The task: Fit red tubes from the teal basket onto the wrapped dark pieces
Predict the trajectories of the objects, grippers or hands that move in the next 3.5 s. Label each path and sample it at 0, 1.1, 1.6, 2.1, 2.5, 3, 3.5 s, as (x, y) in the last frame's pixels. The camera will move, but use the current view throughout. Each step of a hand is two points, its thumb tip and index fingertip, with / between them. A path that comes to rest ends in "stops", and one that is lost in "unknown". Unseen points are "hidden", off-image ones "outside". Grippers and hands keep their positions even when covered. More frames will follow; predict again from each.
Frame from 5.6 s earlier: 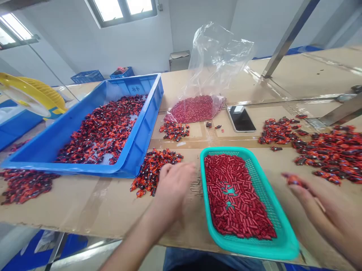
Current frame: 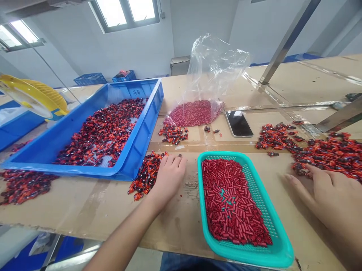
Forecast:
dark piece in red-orange wrapper: (180, 156) (180, 156) (180, 156) (188, 168) (197, 180) (202, 202) (214, 216)
left hand: (183, 166)/(185, 163) (215, 218)/(218, 230) (242, 258)/(247, 243) (182, 163)/(186, 163) (192, 172)/(196, 173) (204, 211)/(200, 204) (209, 222)/(214, 210)

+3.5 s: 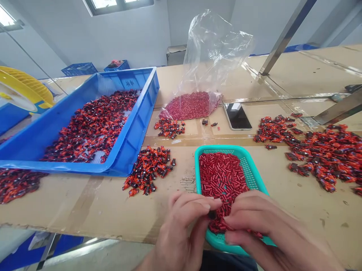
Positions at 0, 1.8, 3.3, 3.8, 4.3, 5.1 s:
dark piece in red-orange wrapper: (212, 215) (244, 213) hidden hidden hidden hidden
dark piece in red-orange wrapper: hidden hidden (213, 230) (224, 245) hidden hidden
dark piece in red-orange wrapper: hidden hidden (172, 161) (172, 161) (172, 161) (182, 170)
left hand: (206, 219)/(212, 208) (206, 214)/(211, 203) (213, 233)/(207, 235) (215, 252)/(214, 255) unknown
right hand: (228, 231)/(228, 226) (254, 202)/(238, 189) (230, 247)/(241, 247) outside/(216, 253) outside/(215, 258) (236, 191)/(230, 183)

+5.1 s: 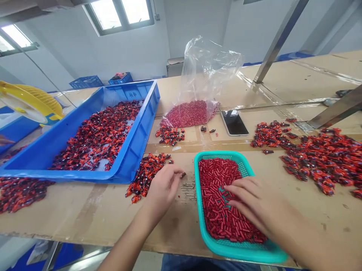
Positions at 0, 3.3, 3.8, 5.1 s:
dark piece in red-orange wrapper: hidden (176, 178) (202, 221) hidden
left hand: (179, 174)/(183, 174) (181, 180)/(181, 175) (212, 234)/(198, 228) unknown
right hand: (234, 196)/(229, 188) (263, 190)/(253, 180) (230, 194)/(229, 198) outside/(223, 264)

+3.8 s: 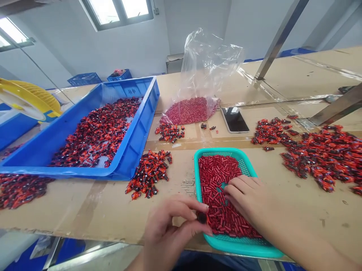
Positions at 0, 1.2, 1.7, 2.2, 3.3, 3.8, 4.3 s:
dark piece in red-orange wrapper: hidden hidden hidden hidden (203, 217) (207, 229) (215, 235)
small red tube: hidden hidden hidden hidden hidden (222, 231) (224, 240)
right hand: (229, 190)/(229, 195) outside/(222, 258) (221, 239)/(211, 234) (295, 166)/(301, 164) (234, 214)/(233, 221) (233, 228)/(227, 235) (223, 256)/(221, 236)

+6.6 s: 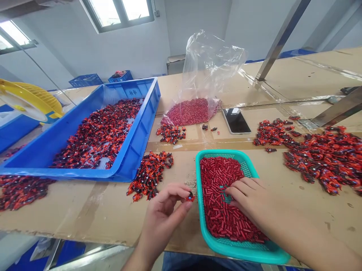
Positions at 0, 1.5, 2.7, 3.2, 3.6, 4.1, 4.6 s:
dark piece in red-orange wrapper: (190, 197) (203, 214) hidden (244, 236) hidden hidden hidden
dark piece in red-orange wrapper: hidden hidden hidden hidden hidden (180, 180) (196, 212)
left hand: (191, 200)/(188, 197) (199, 221)/(194, 219) (220, 247)/(224, 242) (218, 236)/(214, 223) (165, 167)/(168, 165) (180, 180)/(178, 177) (200, 216)/(193, 211)
right hand: (237, 191)/(230, 195) (231, 207)/(225, 205) (211, 252)/(210, 228) (232, 239)/(220, 224) unknown

